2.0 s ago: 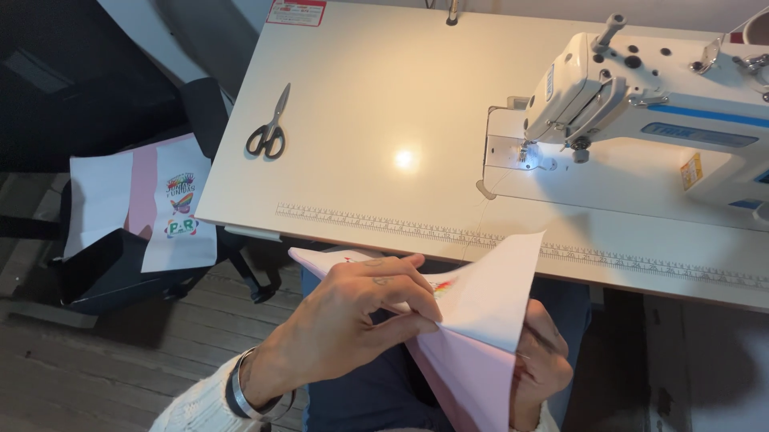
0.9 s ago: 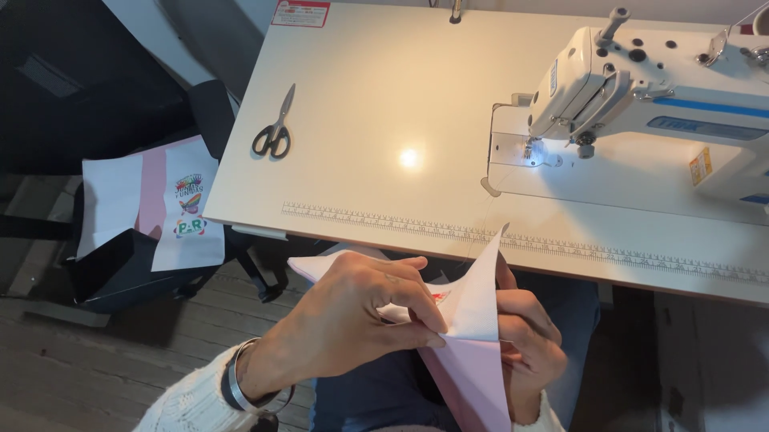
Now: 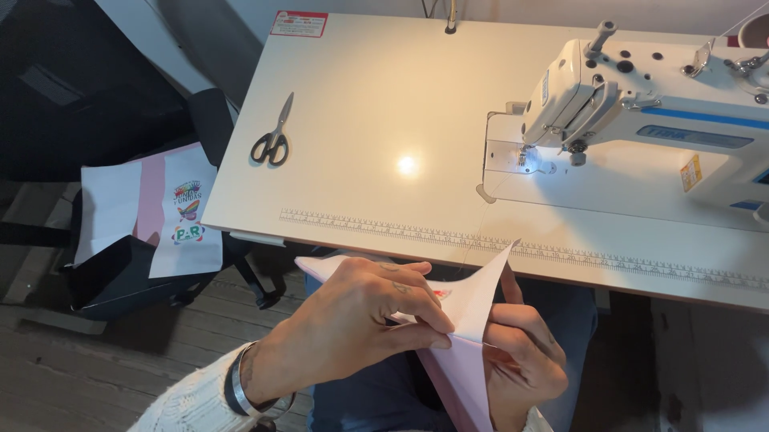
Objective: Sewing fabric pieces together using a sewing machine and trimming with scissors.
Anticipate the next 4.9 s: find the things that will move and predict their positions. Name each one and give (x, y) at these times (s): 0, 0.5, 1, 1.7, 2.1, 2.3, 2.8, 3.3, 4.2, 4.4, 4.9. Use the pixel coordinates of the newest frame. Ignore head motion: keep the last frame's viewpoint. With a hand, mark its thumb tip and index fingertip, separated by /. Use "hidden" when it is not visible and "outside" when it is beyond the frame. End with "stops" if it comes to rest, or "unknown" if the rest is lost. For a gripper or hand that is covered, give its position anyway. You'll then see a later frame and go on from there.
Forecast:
pink, white and black fabric bag: (459, 336) (458, 340) (457, 349) (463, 382) (478, 358) (514, 347) (505, 338) (454, 360) (500, 317) (486, 364) (472, 384)
left hand: (435, 352)/(448, 337) (434, 344)/(441, 333) (446, 365)/(453, 353) (463, 345)/(460, 339) (412, 319)/(421, 285) (353, 299)/(352, 270) (363, 309)/(353, 280) (446, 336)/(444, 314) (439, 383)/(436, 364) (449, 422)/(456, 419) (415, 412)/(413, 414)
right hand: (443, 336)/(470, 334) (461, 328)/(477, 335) (460, 328)/(479, 345) (471, 339)/(477, 331) (567, 320)/(583, 322) (671, 284)/(676, 308) (643, 285)/(672, 274) (470, 330)/(473, 308) (450, 378)/(460, 374) (527, 344)/(506, 348) (425, 213)/(443, 163)

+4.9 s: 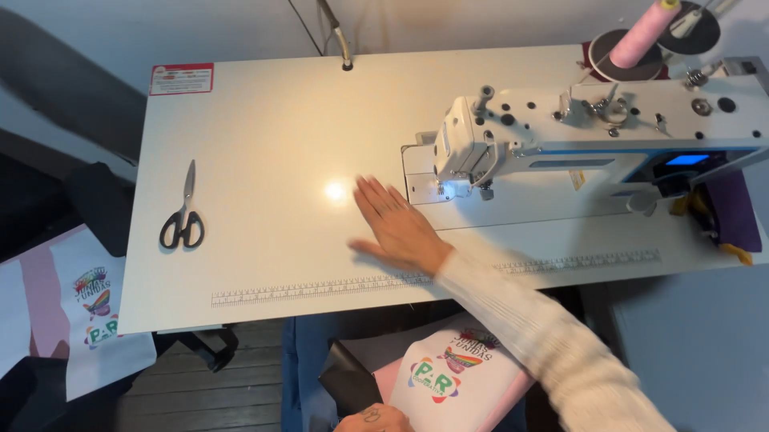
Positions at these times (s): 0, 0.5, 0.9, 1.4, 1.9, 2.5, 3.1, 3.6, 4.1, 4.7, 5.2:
pink, white and black fabric bag: (439, 378) (402, 370) (357, 378) (353, 347) (361, 349) (360, 345) (360, 366) (372, 376) outside (345, 285) (338, 270)
left hand: (392, 423)/(391, 426) (340, 407)/(339, 408) (347, 385)/(344, 372) (328, 391)/(327, 377) (332, 381)/(324, 371) (337, 381)/(332, 372) (338, 390)/(328, 376) (332, 396)/(330, 385) (278, 358)/(276, 336) (414, 192)/(408, 182) (410, 197)/(416, 186)
right hand: (351, 246)/(357, 190) (297, 213)/(283, 194) (381, 373)/(365, 355) (364, 372)/(365, 369) (379, 373)/(371, 360) (374, 368)/(365, 358) (375, 361)/(366, 361) (375, 369)/(380, 365) (349, 380)/(353, 375) (430, 228)/(426, 209) (426, 225)/(422, 208)

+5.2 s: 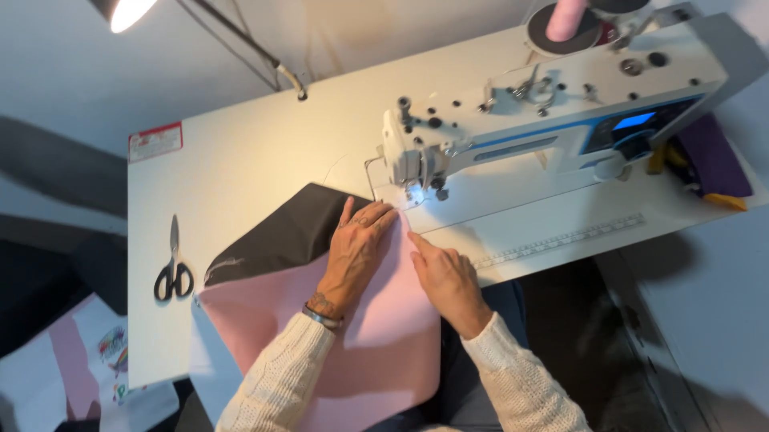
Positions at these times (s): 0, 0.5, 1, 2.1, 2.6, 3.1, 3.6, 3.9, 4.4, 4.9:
pink, white and black fabric bag: (330, 312) (311, 302) (309, 310) (318, 316) (318, 308) (311, 306) (307, 301) (291, 291) (301, 298) (296, 299)
left hand: (391, 226)/(396, 214) (392, 226)/(403, 213) (391, 223)/(402, 209) (393, 225)/(404, 207) (393, 223)/(404, 204) (394, 219)/(407, 202) (394, 217)/(404, 204) (400, 253)/(417, 230) (401, 252)/(398, 211) (398, 254)/(396, 212)
right hand: (411, 252)/(407, 234) (411, 262)/(414, 238) (415, 259)/(413, 235) (415, 254)/(412, 232) (417, 249)/(412, 226) (416, 252)/(415, 227) (427, 255)/(426, 233) (580, 204)/(591, 191) (593, 199)/(608, 182) (595, 201)/(597, 200)

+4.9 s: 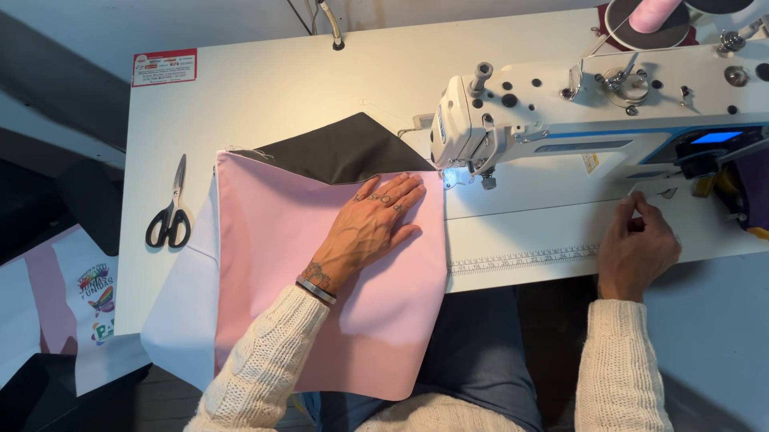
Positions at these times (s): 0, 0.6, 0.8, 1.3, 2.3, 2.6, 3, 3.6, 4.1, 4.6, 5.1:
pink, white and black fabric bag: (306, 264) (309, 266) (308, 264) (314, 267) (310, 268) (305, 264) (307, 265) (307, 265) (307, 268) (306, 268) (322, 276)
right hand: (630, 200)/(631, 200) (568, 205)/(577, 193) (537, 220)/(540, 208) (637, 195)/(639, 190) (488, 190)/(489, 180) (487, 188)/(493, 184) (485, 191)/(486, 181) (486, 193)/(484, 178) (487, 194)/(484, 178) (485, 193)/(483, 178) (473, 240)/(473, 219)

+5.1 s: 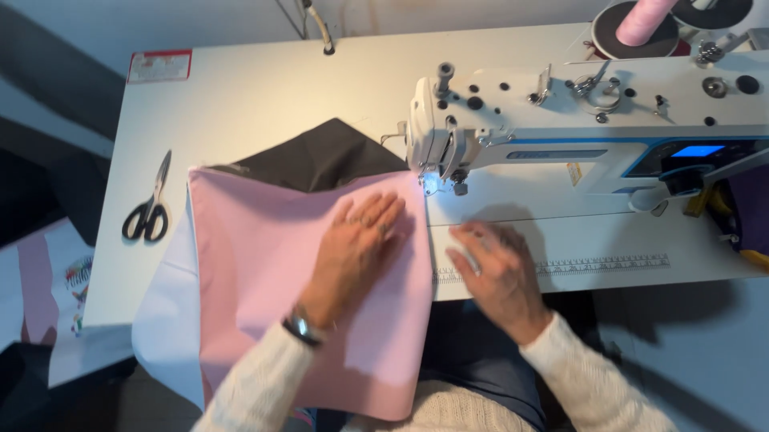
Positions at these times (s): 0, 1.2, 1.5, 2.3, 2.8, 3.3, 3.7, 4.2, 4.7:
pink, white and black fabric bag: (294, 276) (294, 267) (295, 266) (292, 269) (292, 259) (289, 261) (288, 255) (287, 262) (287, 264)
left hand: (406, 238)/(407, 201) (407, 247)/(415, 235) (393, 252)/(405, 240) (406, 212)/(418, 201) (403, 215)/(421, 200) (400, 218)/(421, 200) (398, 228)/(423, 214) stops
right hand: (449, 248)/(451, 227) (424, 210)/(425, 212) (424, 204)/(426, 205) (419, 208)/(423, 207) (420, 227)/(416, 231) (413, 235)/(416, 232) (415, 240)/(417, 243) (413, 254)/(417, 256) (419, 273)/(420, 273)

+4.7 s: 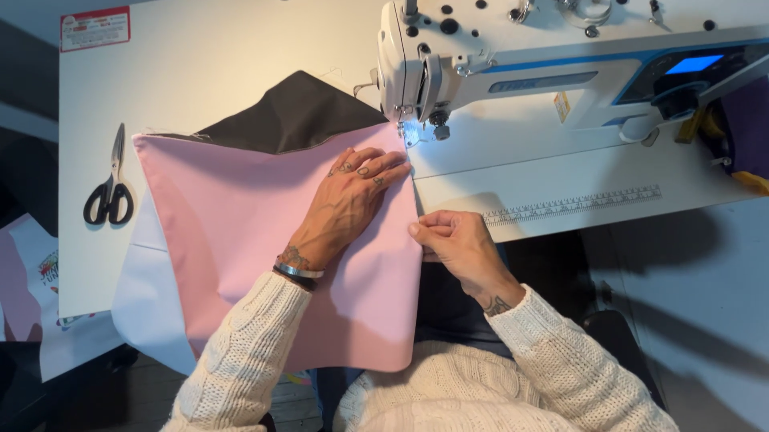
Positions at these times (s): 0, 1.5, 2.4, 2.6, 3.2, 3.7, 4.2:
pink, white and black fabric bag: (270, 234) (271, 232) (268, 237) (271, 239) (271, 250) stops
left hand: (387, 183)/(411, 168) (407, 180)/(404, 156) (412, 188)/(411, 165) (410, 184)/(408, 162) stops
right hand: (413, 228)/(414, 228) (417, 267)/(418, 263) (416, 271)/(418, 269) (414, 283)/(418, 276) stops

